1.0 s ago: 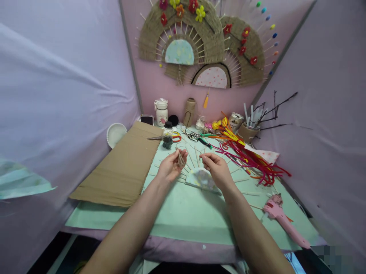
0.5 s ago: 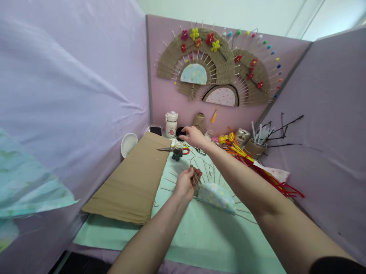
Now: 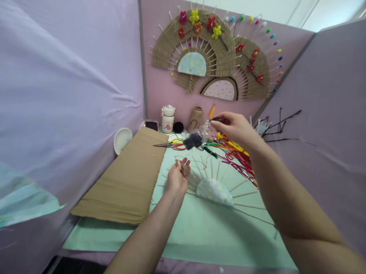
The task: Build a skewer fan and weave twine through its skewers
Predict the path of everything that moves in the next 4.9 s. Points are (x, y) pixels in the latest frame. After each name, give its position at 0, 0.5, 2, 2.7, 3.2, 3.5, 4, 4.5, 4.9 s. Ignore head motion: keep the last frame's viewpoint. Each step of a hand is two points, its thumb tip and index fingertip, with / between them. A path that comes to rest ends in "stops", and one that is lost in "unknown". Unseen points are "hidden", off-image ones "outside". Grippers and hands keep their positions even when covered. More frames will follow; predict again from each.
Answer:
jute twine tassel: (185, 169) (191, 171) (187, 169) (196, 177) stops
clear jar of black elastic bands: (198, 137) (206, 180) (201, 171) (211, 172) (212, 175) (213, 174) (212, 173) (209, 177) (210, 176)
black jar lid: (216, 122) (233, 178) (204, 220) stops
left hand: (180, 162)/(181, 162) (190, 162)/(191, 166) (189, 161)/(189, 166) (194, 171)/(195, 169) (194, 171)/(194, 171) (194, 172)/(196, 170) stops
right hand: (210, 122)/(210, 122) (227, 182)/(229, 174) (198, 181)/(203, 164) (221, 176)/(210, 166) (222, 177)/(211, 168) (222, 177)/(211, 167) (222, 176)/(211, 167) (219, 181)/(209, 170) (216, 182)/(210, 170)

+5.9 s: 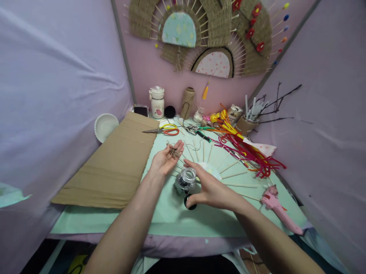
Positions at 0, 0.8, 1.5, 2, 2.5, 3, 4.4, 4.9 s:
jute twine tassel: (173, 152) (176, 154) (178, 156) (177, 155) (176, 148) (184, 156) hidden (173, 144)
clear jar of black elastic bands: (185, 181) (185, 181) (185, 181) (185, 181) (185, 181) (188, 182) (224, 107) hidden
black jar lid: (190, 202) (190, 202) (190, 202) (190, 202) (196, 202) (194, 170) (244, 90) (255, 82)
right hand: (186, 205)/(185, 160) (180, 153)/(179, 155) (199, 166)/(193, 168) (199, 154)/(192, 154) (199, 206)/(192, 201) (198, 173)/(184, 171) (238, 96)/(239, 90) (252, 86)/(253, 83)

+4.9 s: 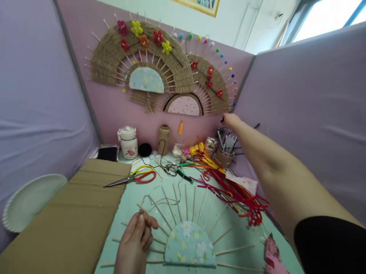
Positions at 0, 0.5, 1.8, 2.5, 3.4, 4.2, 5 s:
jute twine tassel: (142, 214) (141, 233) (151, 240) (153, 238) (165, 247) (159, 261) (166, 246)
black elastic band: hidden hidden (153, 243) (164, 238) (176, 229) (178, 253) (182, 229)
left hand: (146, 212)/(150, 221) (146, 216)/(147, 221) (149, 220)/(150, 226) (151, 220)/(153, 225) (168, 227)/(169, 233) (171, 241)/(168, 243) (171, 229)/(172, 233)

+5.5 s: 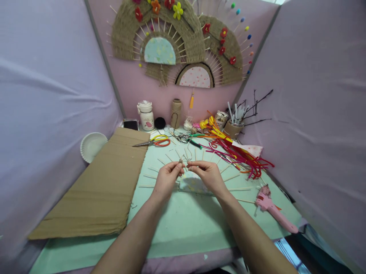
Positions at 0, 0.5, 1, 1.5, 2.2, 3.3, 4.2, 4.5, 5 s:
jute twine tassel: (181, 168) (183, 173) (181, 170) (180, 171) (162, 186) (161, 194) (154, 199) (152, 199) (151, 197)
red and yellow scissors: (155, 142) (155, 142) (155, 142) (155, 142) (152, 141) (199, 188) (175, 157) (164, 166) (176, 80)
black elastic band: (189, 167) (188, 168) (185, 167) (185, 166) (168, 182) (167, 189) (161, 193) (158, 193) (157, 190)
left hand: (184, 163)/(185, 166) (188, 166)/(188, 171) (181, 161)/(182, 162) (182, 161)/(181, 164) (164, 177)/(166, 182) (164, 187)/(165, 192) (156, 191)/(159, 195) (153, 192)/(156, 196) (153, 189)/(156, 191)
right hand: (189, 167)/(187, 165) (189, 167)/(184, 169) (188, 164)/(183, 165) (192, 147)/(189, 155) (161, 141)/(158, 138) (200, 183)/(200, 202) (175, 170)/(181, 161) (166, 170)/(170, 168) (176, 87)/(181, 87)

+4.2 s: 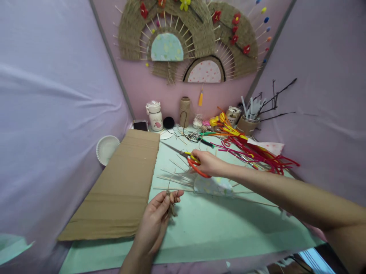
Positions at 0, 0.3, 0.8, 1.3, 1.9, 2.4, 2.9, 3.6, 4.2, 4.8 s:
jute twine tassel: (170, 202) (168, 202) (167, 199) (167, 191) (188, 182) (199, 180) (200, 183) (194, 195) (196, 189) (198, 185)
red and yellow scissors: (188, 158) (177, 167) (185, 76) (165, 137) (168, 137) stops
black elastic band: (177, 196) (174, 196) (173, 192) (173, 184) (191, 176) (207, 175) (211, 184) (217, 163) (207, 182) (199, 184)
left hand: (172, 195)/(175, 198) (169, 194)/(172, 199) (168, 191)/(172, 194) (169, 182)/(170, 186) (187, 173)/(187, 175) (200, 170)/(198, 173) (203, 175)/(202, 180) (199, 189)/(197, 199) (199, 188)/(196, 199) (197, 186)/(204, 188)
right hand: (189, 170)/(195, 161) (178, 171)/(183, 168) (185, 83)/(190, 83) (169, 140)/(171, 138) (195, 173)/(190, 175) (211, 172)/(211, 172) (208, 182)/(199, 181) (219, 175)/(208, 158) (203, 196)/(196, 173) (195, 191)/(198, 185)

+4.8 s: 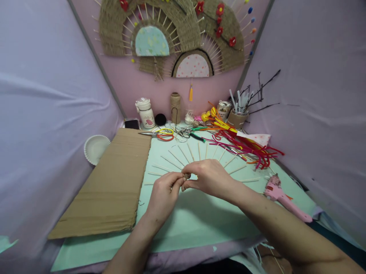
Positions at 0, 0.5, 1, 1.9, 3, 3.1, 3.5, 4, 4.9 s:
jute twine tassel: (185, 179) (182, 177) (172, 172) (175, 171) (185, 169) (186, 170) (184, 173) (187, 176) (178, 171)
black elastic band: (186, 177) (186, 177) (180, 174) (181, 162) (185, 170) (184, 171) (185, 171) (187, 176) (178, 170)
left hand: (184, 179)/(190, 181) (179, 177)/(185, 174) (171, 170)/(174, 169) (177, 169)/(177, 168) (185, 172)/(192, 173) (186, 172)/(192, 173) (184, 174)/(191, 173) (184, 176)/(190, 173) (177, 169)/(178, 167)
right hand: (182, 184)/(185, 179) (183, 181)/(187, 179) (186, 177)/(190, 184) (181, 161)/(182, 152) (180, 178)/(181, 160) (180, 179)/(179, 163) (183, 175)/(180, 170) (186, 180)/(183, 179) (182, 180)/(180, 176)

